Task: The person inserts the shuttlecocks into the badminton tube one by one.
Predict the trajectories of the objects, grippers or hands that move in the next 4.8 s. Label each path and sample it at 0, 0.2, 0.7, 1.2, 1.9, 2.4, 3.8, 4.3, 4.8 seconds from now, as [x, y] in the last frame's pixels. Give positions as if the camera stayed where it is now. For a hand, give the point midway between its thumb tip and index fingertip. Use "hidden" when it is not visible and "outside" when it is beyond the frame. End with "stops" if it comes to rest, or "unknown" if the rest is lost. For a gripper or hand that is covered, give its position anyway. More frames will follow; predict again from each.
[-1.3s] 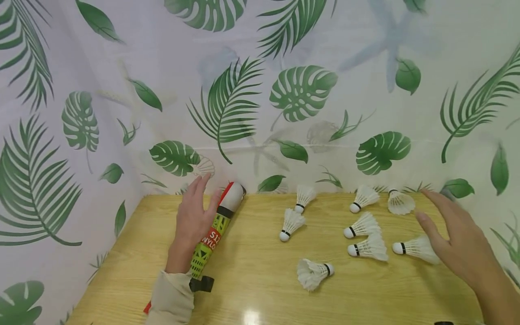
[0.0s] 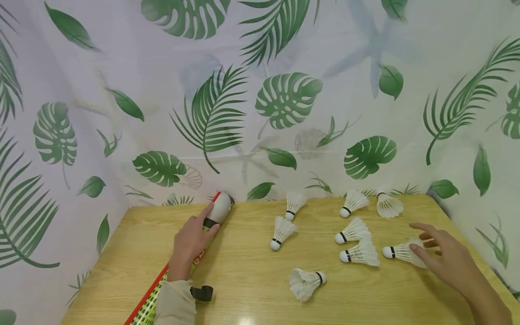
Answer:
red and yellow shuttlecock tube: [184, 262] [178, 261] [174, 252] [181, 247] [185, 249] [196, 245] [216, 258] stops
white shuttlecock: [405, 253] [405, 253] [404, 254] [402, 252] [384, 225] [365, 206] [311, 192] [295, 200] [289, 199]
left hand: [228, 209] [226, 208] [226, 201] [232, 199] [235, 206] [243, 210] [269, 219] stops
right hand: [405, 228] [405, 232] [403, 235] [401, 234] [393, 211] [378, 198] [330, 190] [310, 198] [301, 203]

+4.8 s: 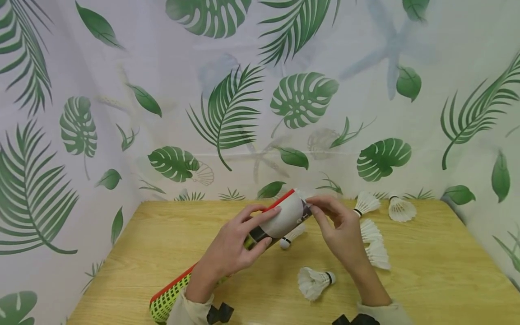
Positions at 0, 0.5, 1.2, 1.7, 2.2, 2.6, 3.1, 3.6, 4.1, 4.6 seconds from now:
red and yellow shuttlecock tube: [230, 254] [230, 254] [222, 252] [214, 251] [209, 250] [209, 250] [209, 250] [210, 248] [213, 249] [218, 236]
white shuttlecock: [315, 283] [315, 283] [315, 283] [313, 282] [317, 276] [326, 263] [336, 250] [341, 225] [337, 202] [331, 191]
left hand: [283, 219] [283, 220] [274, 215] [264, 210] [259, 207] [258, 207] [258, 207] [258, 206] [261, 206] [263, 207]
right hand: [313, 203] [312, 202] [318, 209] [317, 268] [317, 265] [326, 255] [332, 235] [345, 215] [348, 196] [345, 189]

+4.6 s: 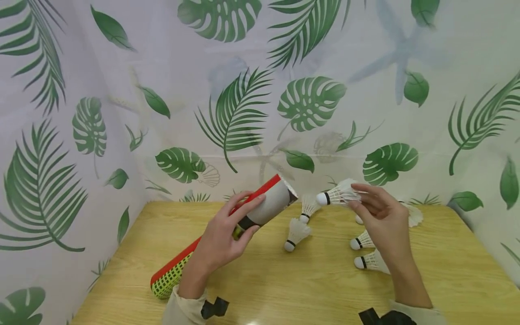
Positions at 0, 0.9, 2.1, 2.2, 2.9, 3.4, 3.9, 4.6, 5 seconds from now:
red and yellow shuttlecock tube: [224, 237] [227, 228] [234, 225] [234, 225] [237, 227] [234, 228] [234, 227] [222, 225] [220, 225]
white shuttlecock: [338, 194] [327, 190] [307, 199] [307, 199] [309, 200] [305, 198] hidden hidden hidden
left hand: [269, 209] [269, 208] [275, 211] [275, 211] [280, 215] [279, 214] [278, 215] [265, 208] [263, 207]
right hand: [352, 193] [341, 192] [320, 202] [319, 203] [315, 206] [310, 207] [311, 204] [306, 213] [303, 220]

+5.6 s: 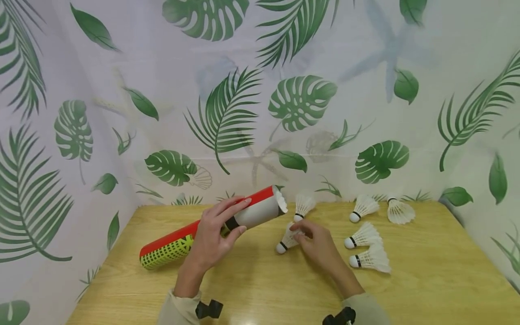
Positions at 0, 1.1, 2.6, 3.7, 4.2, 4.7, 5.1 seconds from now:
white shuttlecock: [288, 239] [308, 204] [295, 200] [288, 201] hidden hidden hidden
left hand: [258, 210] [260, 212] [260, 213] [266, 216] [267, 217] [261, 213] [259, 212]
right hand: [298, 227] [322, 199] [308, 200] [295, 209] [295, 210] [315, 197] [315, 193]

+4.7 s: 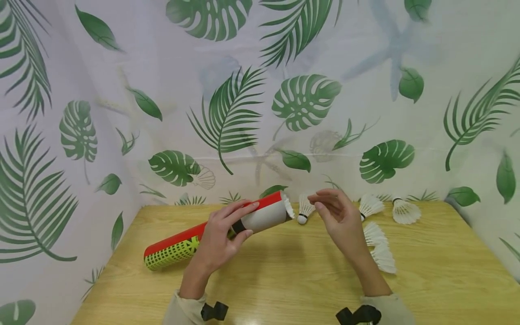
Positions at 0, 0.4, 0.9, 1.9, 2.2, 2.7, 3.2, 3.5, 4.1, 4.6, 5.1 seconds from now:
red and yellow shuttlecock tube: [219, 231] [216, 231] [216, 232] [215, 232] [214, 232] [215, 232] [220, 232] [221, 233] [224, 235] [227, 236] [229, 236]
white shuttlecock: [306, 209] [306, 209] [304, 207] [309, 215] [316, 210] [325, 206] [329, 202] [323, 202] [318, 208] [315, 211] [312, 215]
left hand: [265, 214] [262, 212] [262, 213] [261, 213] [261, 213] [262, 213] [266, 215] [268, 216] [272, 218] [275, 220] [277, 221]
right hand: [319, 197] [319, 193] [315, 197] [315, 204] [324, 201] [336, 199] [340, 199] [335, 200] [321, 205] [312, 210] [310, 211]

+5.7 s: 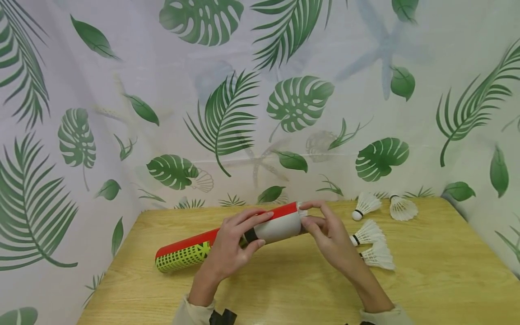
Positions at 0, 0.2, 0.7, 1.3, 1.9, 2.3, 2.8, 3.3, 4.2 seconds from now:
white shuttlecock: [378, 256] [378, 256] [378, 256] [378, 256] [371, 257] [372, 259] [375, 243] [369, 223] [337, 205]
right hand: [306, 210] [306, 211] [306, 210] [363, 219] [373, 240] [372, 247] [376, 234] [372, 214] [345, 201]

